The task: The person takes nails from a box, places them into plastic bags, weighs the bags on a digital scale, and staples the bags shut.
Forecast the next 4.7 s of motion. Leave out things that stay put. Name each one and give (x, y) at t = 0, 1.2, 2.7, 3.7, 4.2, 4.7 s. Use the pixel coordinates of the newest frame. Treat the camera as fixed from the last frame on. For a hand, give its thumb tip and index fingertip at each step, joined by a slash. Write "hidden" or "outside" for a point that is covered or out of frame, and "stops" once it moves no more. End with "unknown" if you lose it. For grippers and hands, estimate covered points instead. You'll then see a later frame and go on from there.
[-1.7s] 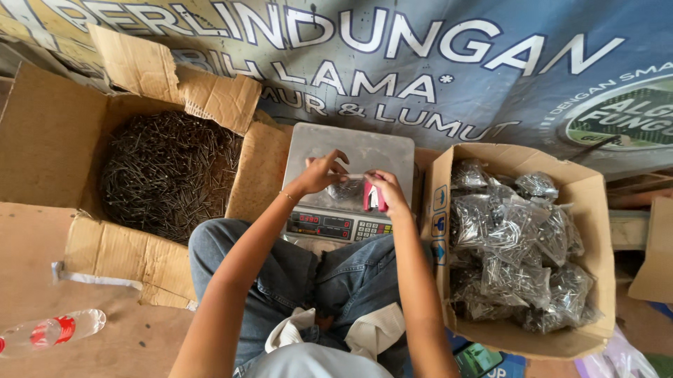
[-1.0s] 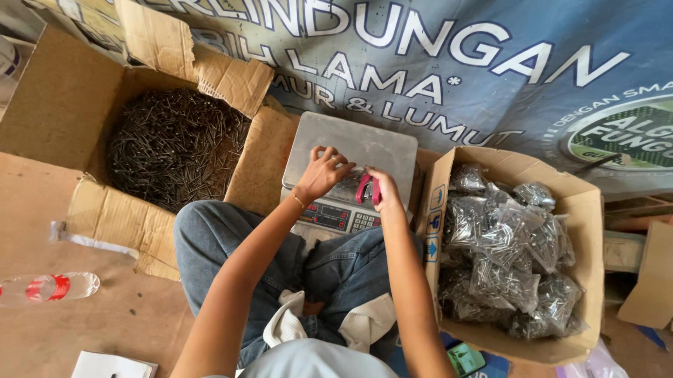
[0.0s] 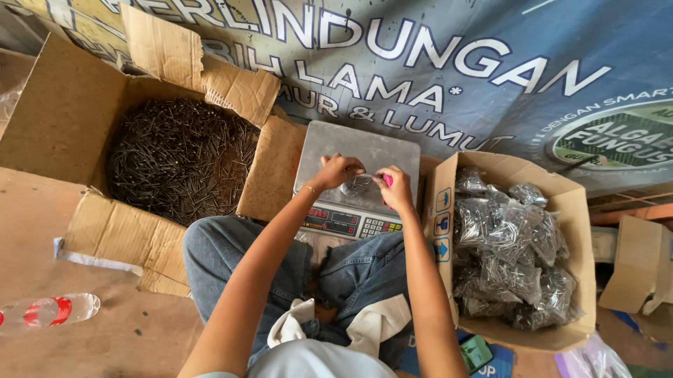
pink stapler: (386, 181) (398, 177) (377, 154) (369, 162) stops
filled plastic bag of nails: (356, 186) (357, 179) (357, 175) (361, 173) stops
right hand: (373, 179)/(374, 174) (402, 165)/(410, 168) (373, 152)/(387, 149) stops

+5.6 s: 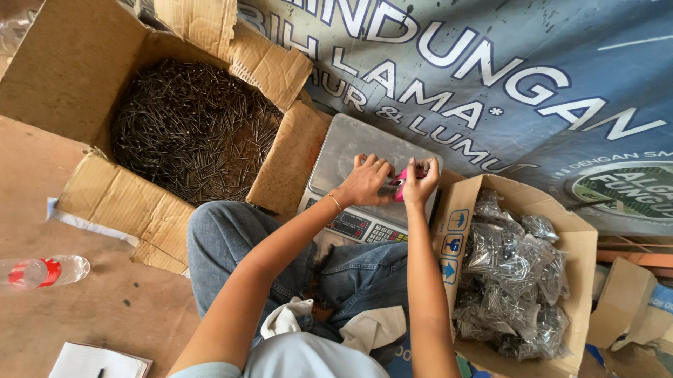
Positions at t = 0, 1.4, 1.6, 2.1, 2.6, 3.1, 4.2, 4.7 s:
pink stapler: (405, 181) (351, 233) (325, 248) (327, 260) stops
filled plastic bag of nails: (388, 186) (372, 177) (367, 174) (369, 172) (370, 179) (368, 177) (499, 272) (586, 315)
left hand: (392, 200)/(387, 177) (378, 176)/(362, 174) (374, 174)/(355, 165) (363, 191)/(356, 185) (367, 197)/(366, 176) (367, 178)/(354, 171) (528, 310)/(508, 270) (567, 327)/(606, 301)
right hand: (414, 159)/(419, 170) (367, 208)/(367, 214) (338, 228)/(344, 231) (376, 187)/(386, 182) (371, 194)/(379, 183) (369, 179)/(384, 183) (494, 281)/(489, 272) (554, 311)/(586, 322)

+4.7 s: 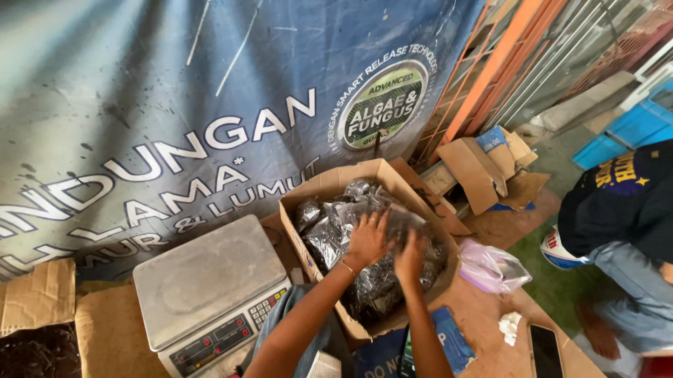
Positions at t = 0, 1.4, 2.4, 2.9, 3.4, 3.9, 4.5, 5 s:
small clear plastic bag: hidden hidden outside (201, 339) (204, 346) outside outside outside
bundle of empty plastic bags: hidden outside outside outside outside outside outside (209, 373)
left hand: (394, 246)/(389, 208) outside outside outside (194, 363)/(194, 368) outside outside outside
right hand: (392, 239)/(410, 226) outside outside/(210, 356) (213, 323)/(228, 318) (221, 327)/(230, 325) outside outside/(212, 370) (219, 374)/(217, 361)

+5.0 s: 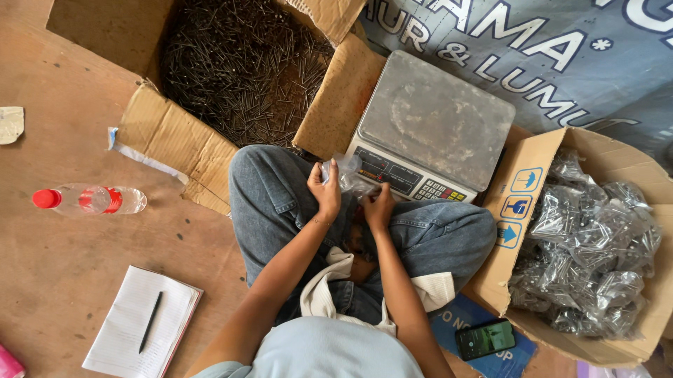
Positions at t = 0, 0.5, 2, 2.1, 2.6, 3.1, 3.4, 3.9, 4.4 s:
small clear plastic bag: (344, 170) (372, 175) (373, 178) (357, 176) (270, 84) (253, 64) (249, 65) (226, 77) (229, 79)
left hand: (333, 160)/(331, 176) (362, 166)/(354, 168) (355, 160)/(357, 160) (325, 157)/(325, 163) (274, 92)/(252, 73) (228, 57)/(236, 62) (242, 68)/(239, 57) (216, 89)/(210, 66) (221, 89)/(224, 75)
right hand: (366, 197)/(375, 189) (380, 186)/(390, 185) (408, 159)/(406, 171) (387, 157)/(387, 169) (279, 98)/(279, 62) (271, 59)/(260, 59) (266, 72)/(244, 52) (250, 110)/(261, 86) (257, 124)/(265, 100)

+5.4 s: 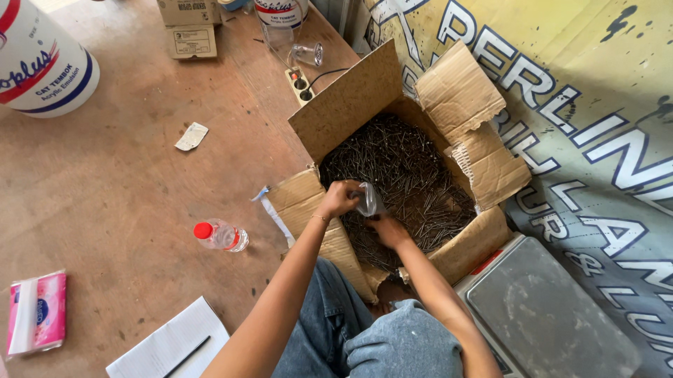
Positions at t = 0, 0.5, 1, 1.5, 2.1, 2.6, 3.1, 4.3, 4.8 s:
small clear plastic bag: (368, 200) (369, 194) (393, 221) (387, 216) (377, 213) (376, 214) (372, 204) (370, 212) (375, 209)
handful of dark nails: hidden (394, 226) (389, 201) (387, 206) (377, 207) (380, 209) hidden hidden hidden
handful of dark nails: hidden hidden hidden hidden hidden hidden hidden (385, 181) (393, 201)
left hand: (360, 199)/(367, 191) (360, 200)/(366, 185) (386, 226)/(392, 212) (387, 213)/(389, 199) (373, 216)/(383, 198) (372, 221)/(380, 202) (363, 212)/(372, 192) (365, 217)/(374, 199) (369, 212)/(379, 197)
right hand: (378, 238)/(363, 224) (390, 237)/(389, 226) (389, 205)/(387, 198) (395, 213)/(387, 200) (384, 220)/(384, 211) (382, 211)/(383, 208) (387, 202)/(393, 193) (376, 177)/(384, 173) (394, 209)/(395, 198)

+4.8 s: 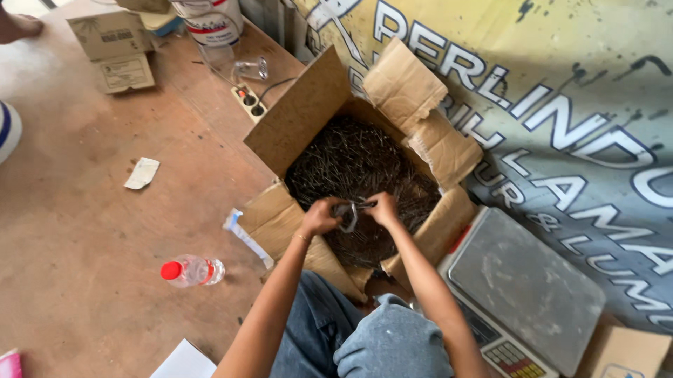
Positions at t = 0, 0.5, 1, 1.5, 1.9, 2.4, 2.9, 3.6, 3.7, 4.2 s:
small clear plastic bag: (346, 216) (360, 229) (360, 225) (360, 225) (361, 222) (360, 233) (354, 238) (359, 240) (359, 235) (357, 226)
handful of dark nails: (363, 204) (367, 218) (362, 218) (363, 217) (364, 210) hidden hidden hidden hidden hidden
handful of dark nails: hidden hidden hidden hidden hidden hidden hidden (356, 190) (354, 196) (372, 194)
left hand: (341, 220)/(348, 203) (354, 228)/(360, 212) (355, 220)/(359, 208) (352, 223)/(360, 207) (356, 220)/(359, 207) (355, 235)/(361, 221) (354, 238)/(359, 227) (357, 239)/(363, 226) (355, 234)/(362, 223) (352, 228)/(358, 212)
right hand: (365, 211)/(364, 200) (367, 225)/(367, 214) (374, 227)/(366, 221) (369, 222)/(363, 209) (366, 212)/(363, 203) (351, 205)/(357, 188) (331, 202)/(345, 175) (345, 203)/(346, 190) (346, 204)/(348, 193) (371, 196)/(373, 186)

